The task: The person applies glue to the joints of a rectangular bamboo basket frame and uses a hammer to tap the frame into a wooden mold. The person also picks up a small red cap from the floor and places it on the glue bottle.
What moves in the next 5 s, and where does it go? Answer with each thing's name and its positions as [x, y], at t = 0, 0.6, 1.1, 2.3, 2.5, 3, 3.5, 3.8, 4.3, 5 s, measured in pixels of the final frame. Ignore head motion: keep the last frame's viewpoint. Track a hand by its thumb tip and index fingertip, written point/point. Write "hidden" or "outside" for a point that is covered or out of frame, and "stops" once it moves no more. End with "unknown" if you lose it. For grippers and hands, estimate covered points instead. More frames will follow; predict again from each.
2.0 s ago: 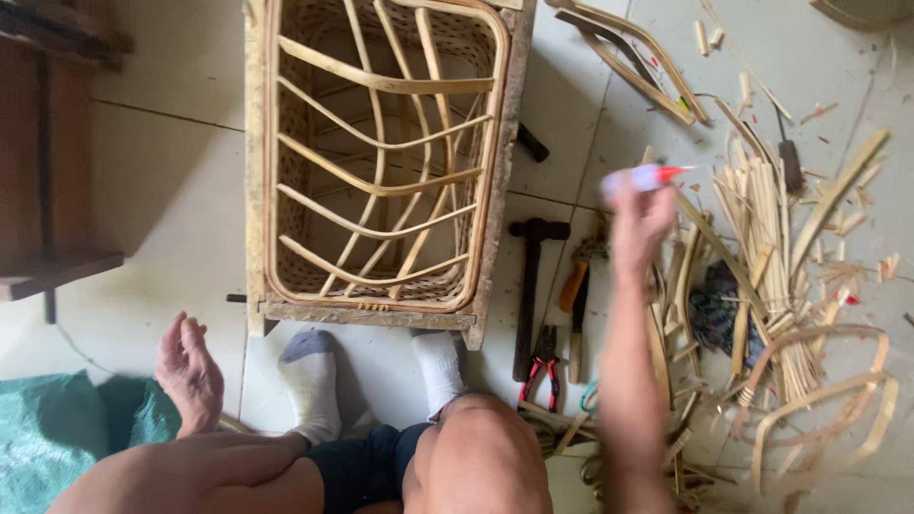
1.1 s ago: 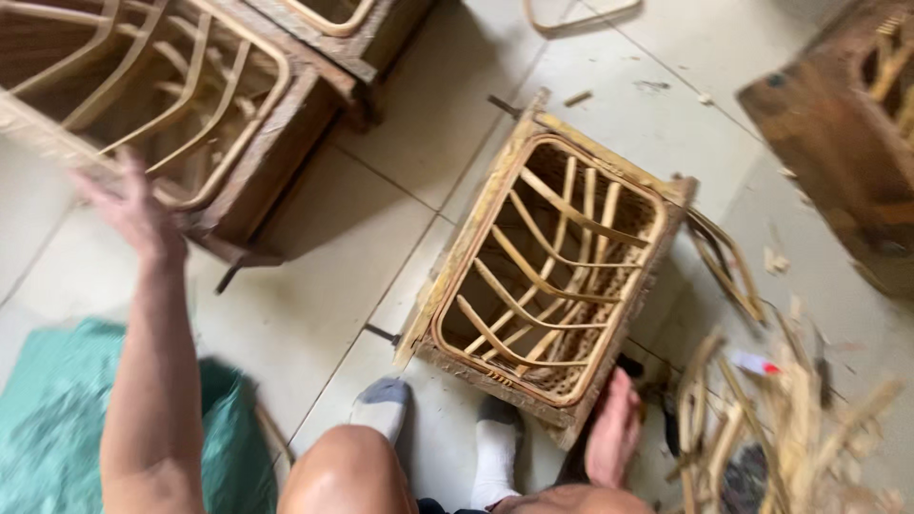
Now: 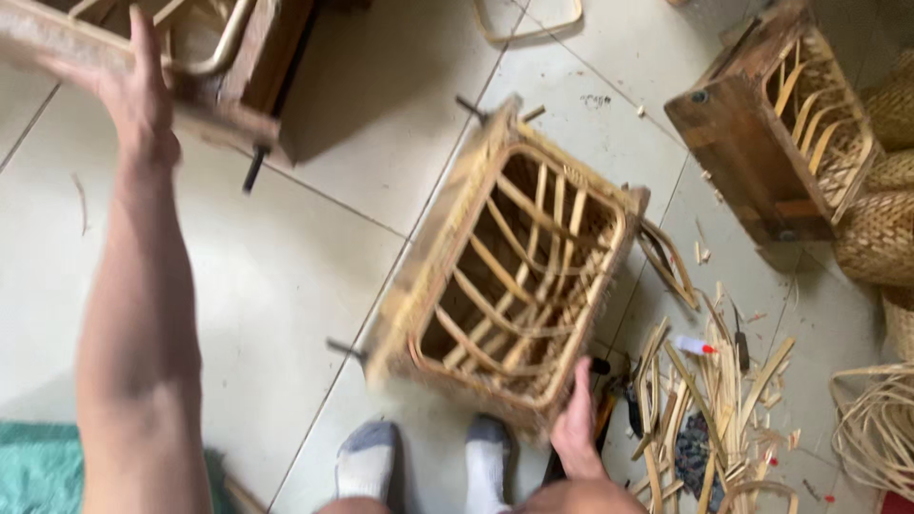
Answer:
yellowish wooden mold with bamboo basket: [511, 271] [428, 232] [330, 257] [271, 268] [272, 268] [179, 288] [307, 201] stops
dark brown wooden mold with bamboo basket: [164, 50] [160, 142] stops
reddish-brown wooden mold with bamboo basket: [778, 128] [778, 128] [778, 128] [778, 128] [778, 128] [778, 128] [778, 128] [778, 128] [778, 128] [806, 139]
bunch of curved bamboo strips: [668, 263] [668, 263] [668, 263] [668, 263] [668, 263] [668, 263] [668, 263] [722, 241] [679, 302] [679, 302]
left hand: [143, 40]/[47, 43] [308, 328]/[339, 325] [131, 308]/[171, 328] [161, 332]/[29, 306] [156, 336]/[42, 280] unknown
right hand: [590, 363]/[569, 350] [561, 221]/[562, 213] [466, 306]/[466, 301] [413, 334]/[413, 322] [403, 341]/[400, 325] [223, 375]/[228, 327] [651, 238]/[666, 208] [675, 237]/[688, 205] [747, 134]/[759, 126] [745, 106]/[751, 124]

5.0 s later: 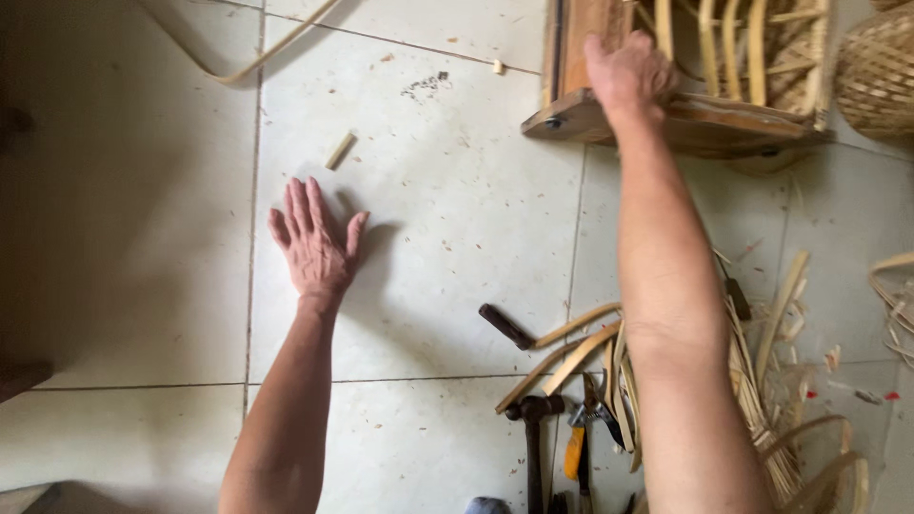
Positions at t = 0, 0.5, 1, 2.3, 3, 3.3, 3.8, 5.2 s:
reddish-brown wooden mold with bamboo basket: [693, 64] [640, 91] [439, 203] [397, 365] [416, 366] [432, 361] [431, 347] [421, 346]
dark ball-peen hammer: [533, 445] [533, 445] [533, 445] [547, 389] outside outside outside [285, 350]
left hand: [366, 211]/[307, 172] [381, 185]/[321, 130] [348, 389]/[347, 312] outside outside/[296, 460] outside/[294, 461] outside/[293, 464] [316, 446]/[296, 398]
right hand: [594, 44]/[617, 60] [541, 166]/[570, 159] [410, 388]/[423, 375] [541, 413]/[553, 395] outside outside outside [306, 359]/[306, 333]

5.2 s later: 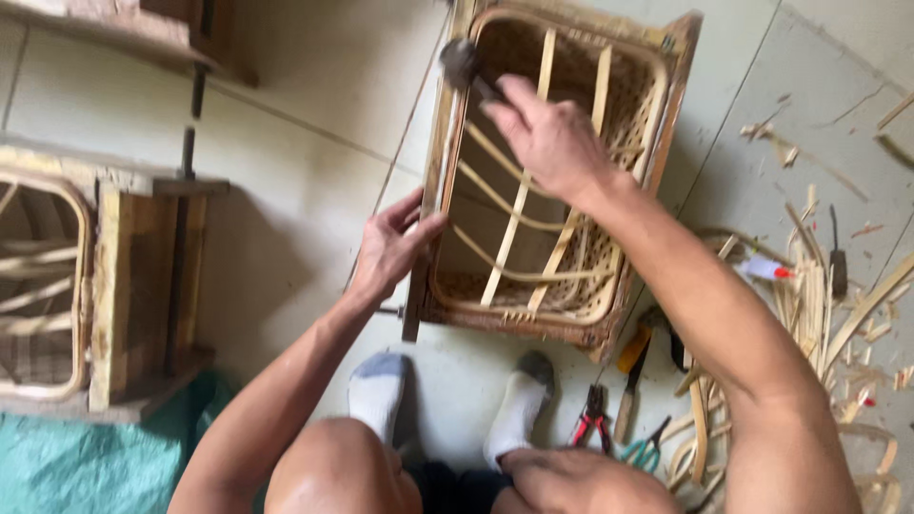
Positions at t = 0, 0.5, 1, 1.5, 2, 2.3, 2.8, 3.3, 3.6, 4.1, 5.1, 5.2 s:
reddish-brown wooden mold with bamboo basket: [550, 178] [539, 168] [540, 181] [534, 186] [536, 187] [536, 177] [535, 214] [524, 234] [525, 234] [535, 225] [572, 218] [572, 218]
dark ball-peen hammer: [483, 89] [555, 1] [648, 30] [580, 36] [737, 69] [679, 130] [638, 317] [602, 387] [554, 379] [592, 366] [475, 185] [499, 202]
left hand: [442, 220]/[426, 184] [445, 179]/[428, 149] [458, 308]/[463, 260] [442, 342]/[489, 318] [459, 344]/[466, 304] [458, 343]/[466, 304] [466, 349]/[471, 307] [413, 306]/[401, 255] [415, 312]/[401, 255] [412, 309]/[396, 254] [433, 324]/[421, 280] [459, 354]/[455, 305]
right hand: [504, 98]/[495, 90] [554, 32]/[540, 32] [640, 55]/[621, 64] [592, 59]/[579, 70] [721, 92]/[705, 72] [682, 162]/[667, 149] [644, 346]/[636, 327] [608, 405]/[612, 380] [564, 410]/[567, 373] [595, 399]/[594, 382] [484, 217]/[477, 215] [530, 242]/[519, 237]

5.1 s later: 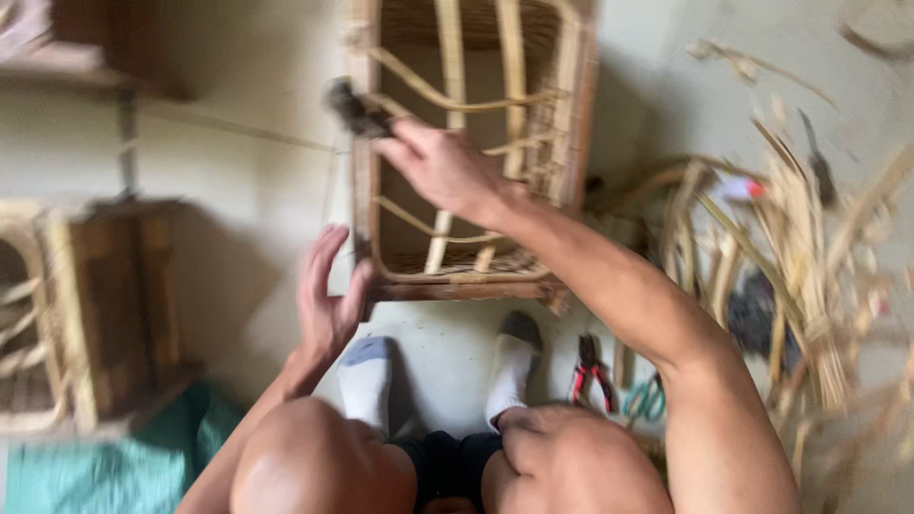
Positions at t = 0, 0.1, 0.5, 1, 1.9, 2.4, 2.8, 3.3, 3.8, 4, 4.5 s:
reddish-brown wooden mold with bamboo basket: [468, 136] [468, 136] [460, 144] [461, 156] [435, 143] [445, 129] [437, 121] [436, 127] [430, 133] [430, 121] [427, 120]
dark ball-peen hammer: [374, 123] [404, 135] [595, 321] [538, 326] stops
red-handled pliers: [590, 374] [590, 374] [594, 360] [599, 342] [605, 242] [401, 88] [396, 91] [410, 102] [388, 129] [389, 119] [370, 17]
left hand: [371, 270]/[352, 231] [406, 294]/[386, 246] [420, 293]/[403, 268] [420, 291]/[406, 268] [314, 134]/[299, 106] [352, 113]/[321, 67] [352, 109]/[320, 65] [348, 146]/[319, 102] [347, 140]/[317, 101] [345, 134]/[316, 94] [329, 20]/outside
right hand: [386, 151]/[385, 153] [440, 167]/[434, 166] [584, 335]/[600, 320] [565, 352]/[575, 341] [594, 277]/[584, 246] [455, 125]/[438, 113] [454, 125]/[449, 127] [461, 149]/[444, 136] [439, 158]/[451, 163] [442, 159]/[443, 160] [430, 68]/[414, 59]

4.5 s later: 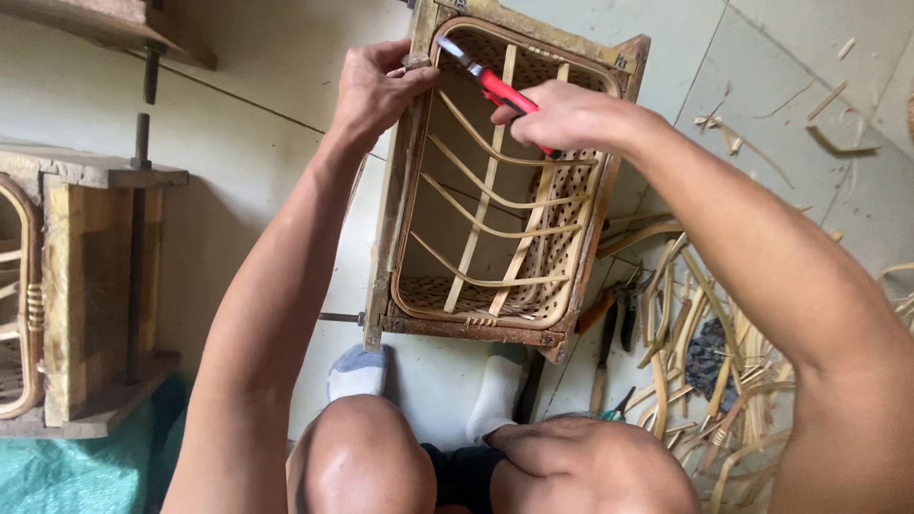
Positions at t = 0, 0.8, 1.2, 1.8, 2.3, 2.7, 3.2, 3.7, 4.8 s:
reddish-brown wooden mold with bamboo basket: [503, 178] [496, 181] [509, 184] [501, 179] [493, 174] [481, 173] [492, 176] stops
red-handled pliers: [493, 84] [571, 99] [561, 84] [566, 81] [664, 111] [646, 105] [637, 92] [658, 154] [601, 336]
left hand: [439, 69]/[428, 44] [483, 27]/outside [487, 44]/[497, 9] unknown
right hand: [527, 138]/[504, 122] [564, 149]/[538, 132] [548, 143]/[526, 130] [550, 151]/[540, 147] [612, 135]/[602, 157] [607, 144]/[579, 139] [612, 145]/[588, 142] [633, 212]/[611, 196] [573, 353]/[582, 356]

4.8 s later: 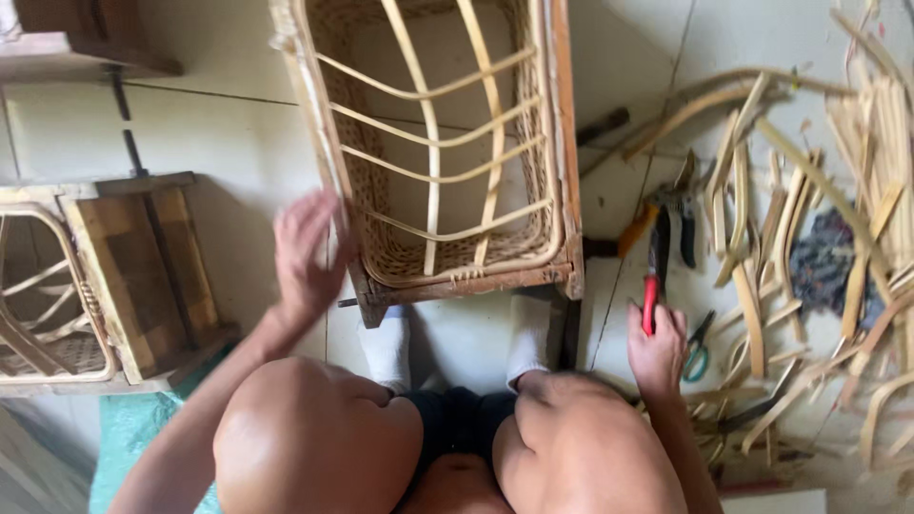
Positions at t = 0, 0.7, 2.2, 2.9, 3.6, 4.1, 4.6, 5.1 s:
reddish-brown wooden mold with bamboo basket: [440, 136] [434, 111] [462, 132] [434, 122] [440, 121] [457, 75] [455, 82] [456, 72]
red-handled pliers: [653, 286] [597, 291] stops
left hand: [344, 231]/[340, 194] outside unknown
right hand: [629, 306]/[646, 309] outside [398, 2]/outside [500, 60]/[505, 21] [553, 288]/[590, 236] [614, 222]/[639, 148] [620, 223]/[646, 153] [633, 224]/[666, 154]

